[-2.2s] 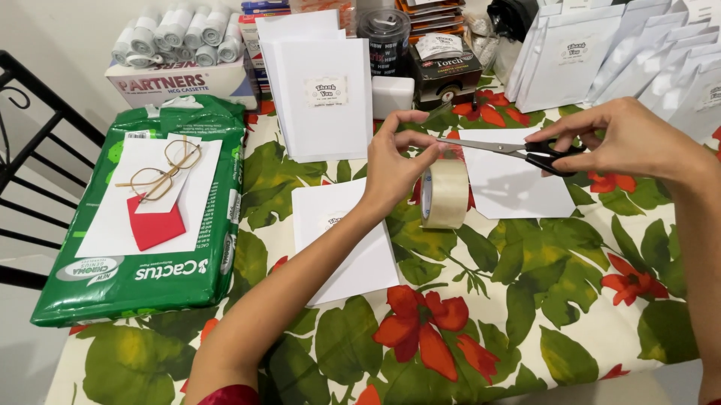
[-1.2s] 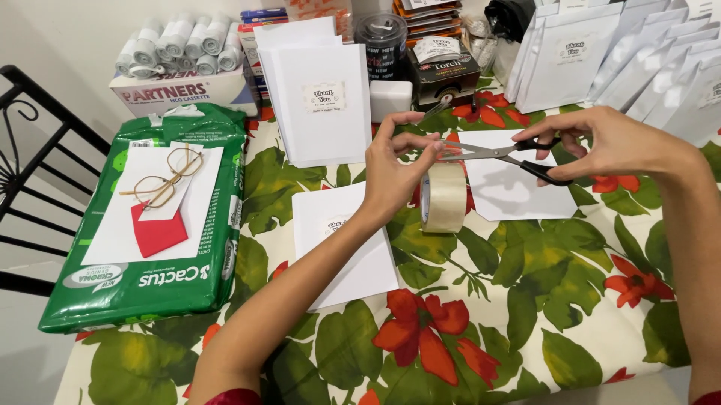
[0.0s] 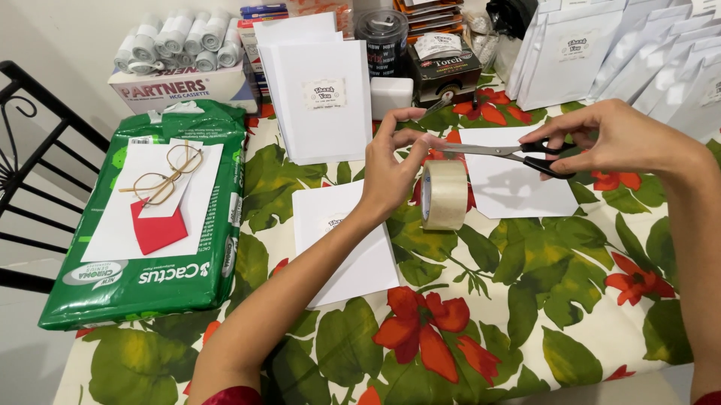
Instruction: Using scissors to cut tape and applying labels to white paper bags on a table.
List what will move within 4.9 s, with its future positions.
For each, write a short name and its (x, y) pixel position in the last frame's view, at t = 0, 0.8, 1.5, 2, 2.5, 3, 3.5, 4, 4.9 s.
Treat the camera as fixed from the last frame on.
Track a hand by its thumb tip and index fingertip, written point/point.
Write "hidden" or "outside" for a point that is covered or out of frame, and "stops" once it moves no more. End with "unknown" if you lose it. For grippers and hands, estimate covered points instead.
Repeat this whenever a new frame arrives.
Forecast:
black-handled scissors: (509, 152) (511, 152) (507, 152) (506, 146) (537, 88) (498, 162) (455, 163) stops
roll of clear tape: (444, 195) (444, 196) (442, 191) (443, 198) (445, 205) (447, 213) (450, 213) (501, 166) (502, 162)
strip of clear tape: hidden hidden (441, 132) (441, 136) (440, 139) (440, 142) (441, 143) (375, 160) (349, 185)
strip of clear tape: (438, 106) (443, 113) (426, 100) (411, 104) (420, 111) (436, 129) (436, 130) hidden hidden
left hand: (428, 136)/(424, 117) (430, 145)/(427, 121) (434, 133)/(413, 105) (449, 171)/(408, 113) (454, 191)/(415, 120) (446, 188)/(430, 139) (446, 186)/(431, 141) (348, 190)/(342, 150) (310, 231)/(301, 178)
right hand: (551, 170)/(523, 145) (553, 168)/(526, 145) (548, 168)/(524, 142) (541, 164)/(526, 132) (562, 126)/(557, 79) (519, 179)/(516, 171) (473, 232)/(466, 218) (492, 193)/(490, 166) (371, 176)/(371, 175)

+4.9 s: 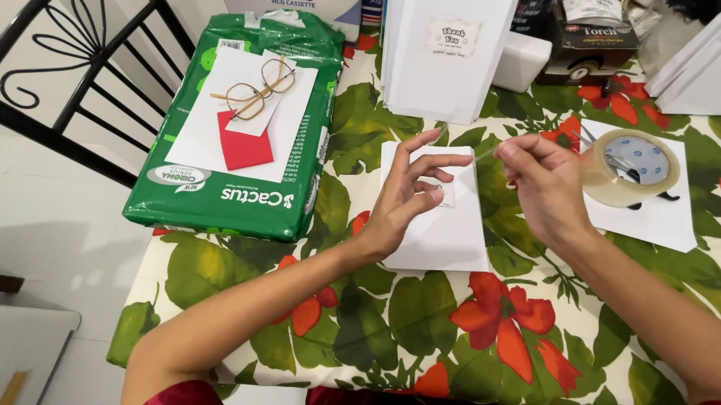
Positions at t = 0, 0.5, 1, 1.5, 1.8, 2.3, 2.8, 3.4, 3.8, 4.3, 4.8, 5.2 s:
strip of clear tape: (486, 153) (467, 165) (461, 181) (460, 178) (462, 167) (454, 184) (449, 187) stops
strip of clear tape: hidden (445, 136) (455, 154) (456, 156) (454, 153) hidden hidden hidden hidden hidden hidden (455, 130)
left hand: (440, 196)/(438, 132) (431, 199)/(434, 142) (434, 202)/(444, 159) (438, 203)/(446, 163) (439, 203)/(444, 159) (437, 203)/(438, 147) (438, 203)/(438, 147) (437, 203)/(438, 146) (437, 204)/(438, 147) (438, 204)/(439, 148) (437, 205)/(438, 146) (430, 141)/(443, 130)
right hand: (506, 148)/(503, 147) (492, 148)/(488, 153) (470, 171)/(472, 182) (469, 171)/(470, 182) (473, 157)/(480, 166) (456, 178)/(462, 184) (451, 182)/(457, 186) (451, 199)/(456, 191) (456, 206)/(456, 182) (455, 179)/(457, 171) (458, 216)/(460, 179) (468, 156)/(469, 141)

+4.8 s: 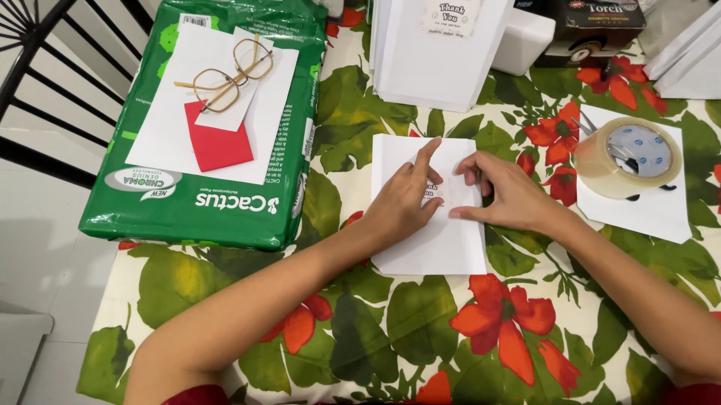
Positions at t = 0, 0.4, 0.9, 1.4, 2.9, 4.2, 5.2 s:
strip of clear tape: hidden (459, 125) (465, 124) (451, 160) (403, 183) stops
left hand: (435, 203)/(437, 140) (432, 138)/(444, 124) (430, 143)/(440, 128) (460, 232)/(451, 208) (475, 286)/(432, 206) stops
right hand: (457, 214)/(460, 173) (471, 151)/(471, 134) (481, 116)/(484, 113) (459, 137)/(456, 146) (397, 175)/(402, 178) (402, 198)/(402, 175) (402, 171)/(398, 171)

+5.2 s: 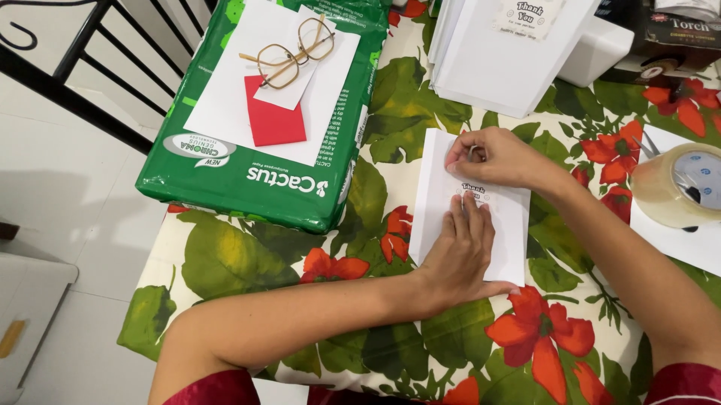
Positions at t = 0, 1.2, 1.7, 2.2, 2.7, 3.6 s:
roll of clear tape: (685, 185) (685, 185) (685, 185) (685, 185) (685, 185) (705, 174)
left hand: (518, 294)/(482, 211) (517, 296)/(482, 212) (516, 294)/(482, 211) (517, 296)/(483, 210) (528, 316)/(499, 229) (589, 243)/(590, 208)
right hand: (456, 171)/(451, 170) (447, 176)/(450, 175) (450, 181)/(452, 174) (451, 192)/(453, 169) (456, 163)/(455, 159) (686, 208)/(705, 182)

